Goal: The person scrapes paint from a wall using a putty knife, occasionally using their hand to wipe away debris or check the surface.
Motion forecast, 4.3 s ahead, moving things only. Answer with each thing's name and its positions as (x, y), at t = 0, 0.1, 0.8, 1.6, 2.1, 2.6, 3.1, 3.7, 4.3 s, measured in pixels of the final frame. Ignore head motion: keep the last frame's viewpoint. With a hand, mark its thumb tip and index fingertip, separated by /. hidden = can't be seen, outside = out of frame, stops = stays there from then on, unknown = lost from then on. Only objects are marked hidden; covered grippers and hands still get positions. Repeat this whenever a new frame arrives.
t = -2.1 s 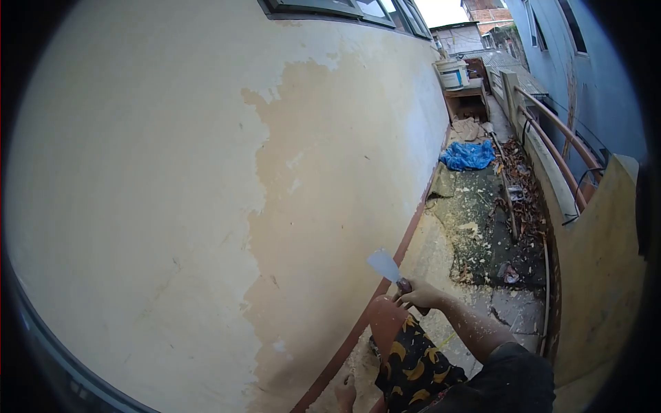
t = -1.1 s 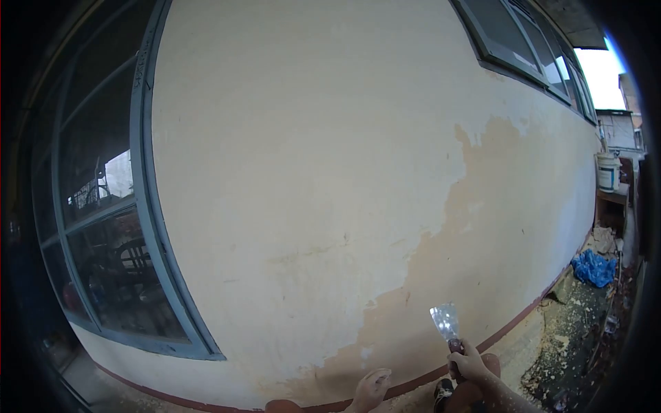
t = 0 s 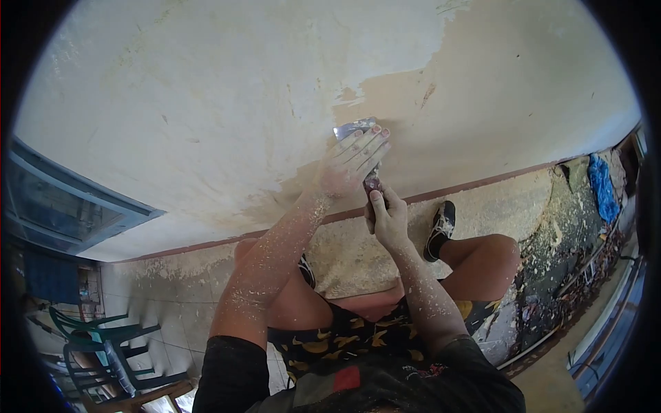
metal putty knife with dark red handle: (371, 171) (375, 166) (372, 137) (374, 172) (394, 139) (397, 151) (406, 159) (428, 147) (469, 99)
left hand: (374, 164)/(388, 141) (377, 155)/(391, 133) (374, 126)/(387, 102) (383, 157)/(392, 138) (397, 123)/(412, 105) (406, 135)/(418, 120) (414, 133)/(426, 120) (428, 128)/(436, 114) (461, 84)/(473, 68)
right hand: (374, 189)/(368, 183) (375, 184)/(369, 176) (372, 164)/(364, 161) (376, 188)/(369, 182) (395, 157)/(386, 161) (397, 170)/(388, 173) (405, 170)/(399, 162) (430, 162)/(420, 163) (473, 116)/(462, 130)

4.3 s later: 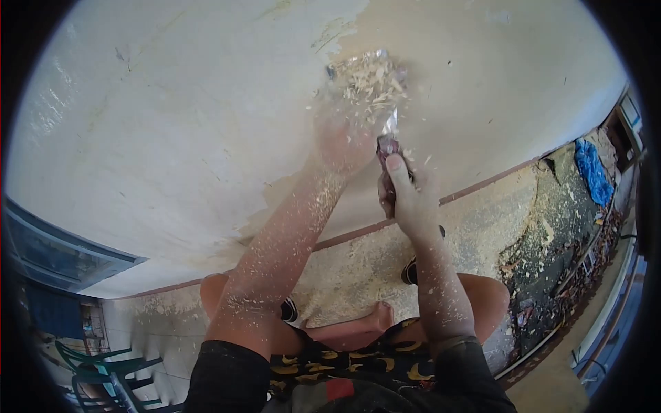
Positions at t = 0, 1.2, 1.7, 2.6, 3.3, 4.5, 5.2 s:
metal putty knife with dark red handle: (386, 132) (412, 105) (409, 64) (420, 130) (459, 59) (499, 10) (497, 73)
left hand: (376, 116)/(388, 95) (417, 87)/(429, 67) (416, 59)/(426, 22) (423, 105)/(434, 87) (443, 60)/(449, 41) (493, 6)/outside (494, 50)/(511, 37)
right hand: (390, 152)/(383, 169) (421, 130)/(406, 128) (421, 109)/(401, 113) (429, 140)/(411, 141) (472, 98)/(449, 100) (510, 38)/(483, 43) (508, 91)/(484, 99)

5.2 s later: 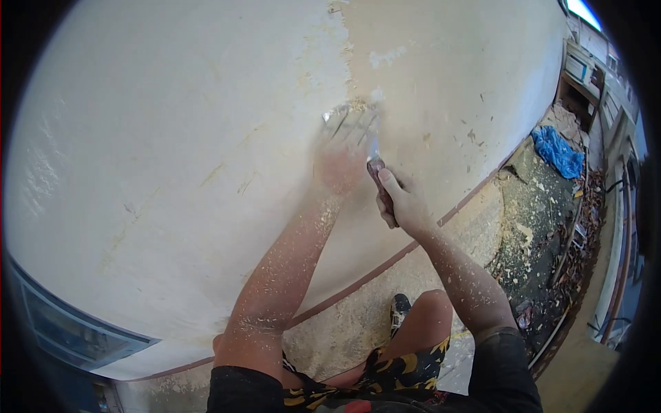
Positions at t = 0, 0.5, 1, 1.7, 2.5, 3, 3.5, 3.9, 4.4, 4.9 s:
metal putty knife with dark red handle: (373, 156) (355, 164) (349, 109) (334, 228) (231, 263) (232, 299) (237, 300) (238, 307) (254, 293) (228, 271)
left hand: (366, 139)/(378, 118) (348, 149)/(357, 125) (339, 89)/(347, 62) (325, 206)/(333, 187) (226, 253)/(222, 235) (224, 286)/(221, 273) (225, 287)/(227, 275) (230, 289)/(230, 278) (244, 282)/(250, 271) (221, 257)/(223, 243)
right hand: (384, 167)/(373, 178) (365, 178)/(356, 179) (359, 127)/(349, 130) (339, 239)/(334, 234) (239, 276)/(240, 270) (241, 304)/(243, 295) (247, 308)/(248, 304) (243, 311)/(245, 306) (264, 303)/(264, 299) (237, 286)/(239, 283)

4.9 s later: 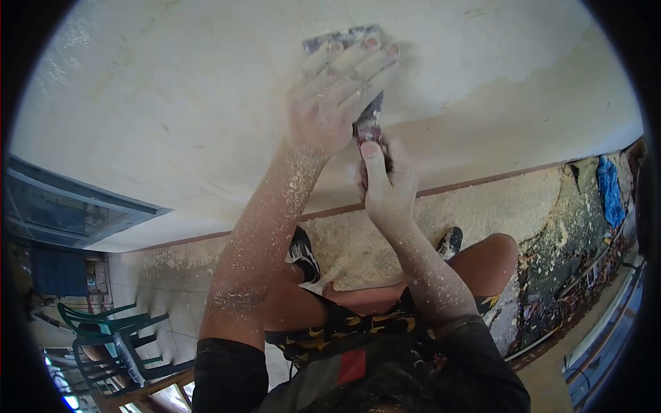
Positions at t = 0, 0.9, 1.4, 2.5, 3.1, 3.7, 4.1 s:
metal putty knife with dark red handle: (368, 117) (361, 218) (363, 247) (410, 218) (415, 207) (397, 213) (380, 213)
pink plastic stool: (365, 298) (365, 298) (365, 298) (365, 298) (392, 293) (408, 290) (385, 289)
left hand: (382, 87)/(397, 67) (341, 214)/(354, 200) (207, 208)/(201, 217) (395, 216)/(392, 225) (390, 285)/(380, 285) (413, 265)/(410, 265) (363, 200)/(381, 195)
right hand: (365, 146)/(360, 143) (372, 229)/(375, 228) (374, 255)/(381, 251) (409, 231)/(403, 236) (417, 221)/(413, 228) (404, 227)/(409, 234) (380, 228)/(377, 234)

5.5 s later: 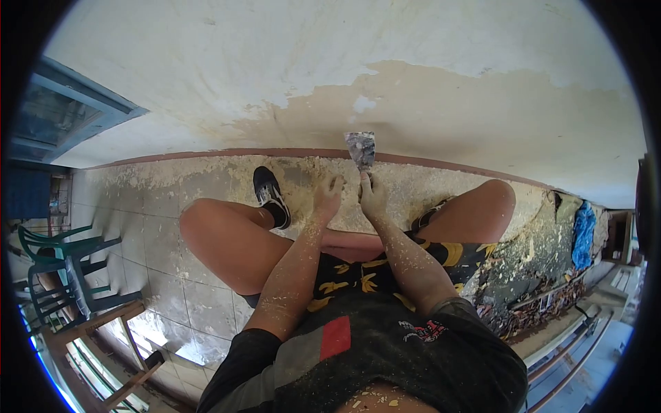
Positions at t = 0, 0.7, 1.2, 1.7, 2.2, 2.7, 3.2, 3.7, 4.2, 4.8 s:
metal putty knife with dark red handle: (362, 161) (369, 130) (361, 130) (391, 95) (376, 129) (399, 91) (393, 128) (397, 104) (384, 133) (404, 127)
left hand: (341, 177)/(343, 180) (359, 133)/(371, 140) (361, 122)/(370, 137) (381, 117)/(382, 107) (379, 128)/(383, 136) (395, 105)/(390, 118) (397, 114)/(404, 139) (392, 121)/(392, 138) (388, 125)/(395, 149) (407, 123)/(410, 136)
right hand: (363, 173)/(360, 182) (367, 151)/(356, 162) (362, 141)/(356, 142) (371, 127)/(364, 122) (379, 139)/(375, 131) (392, 123)/(389, 111) (390, 138)/(392, 126) (403, 128)/(393, 130) (387, 144)/(379, 148) (401, 143)/(397, 136)

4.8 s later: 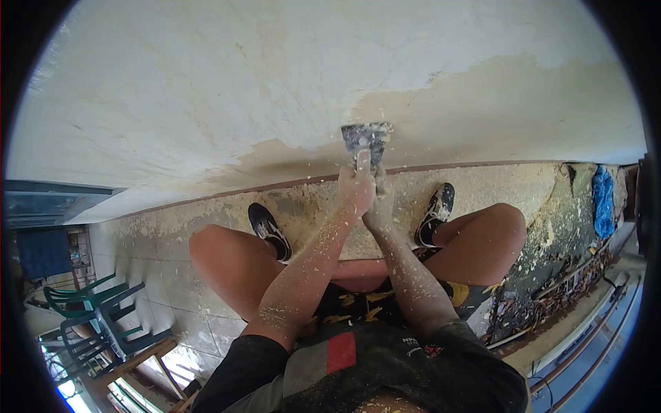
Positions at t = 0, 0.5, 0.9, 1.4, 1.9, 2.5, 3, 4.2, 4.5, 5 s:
metal putty knife with dark red handle: (368, 155) (368, 151) (372, 112) (384, 150) (392, 136) (401, 156) (413, 114) (423, 142) (450, 110) (424, 157)
left hand: (367, 153)/(377, 164) (363, 147)/(373, 156) (372, 139)/(373, 155) (387, 147)/(394, 170) (399, 137)/(403, 150) (405, 142)/(418, 165) (405, 160)/(413, 170) (431, 133)/(437, 159) (450, 123)/(460, 144) (429, 143)/(439, 164)
right hand: (367, 175)/(364, 165) (369, 168)/(364, 167) (376, 156)/(371, 148) (382, 172)/(380, 166) (402, 156)/(397, 147) (402, 169)/(397, 161) (419, 164)/(408, 166) (421, 160)/(413, 159) (442, 151)/(430, 149) (430, 162)/(422, 160)

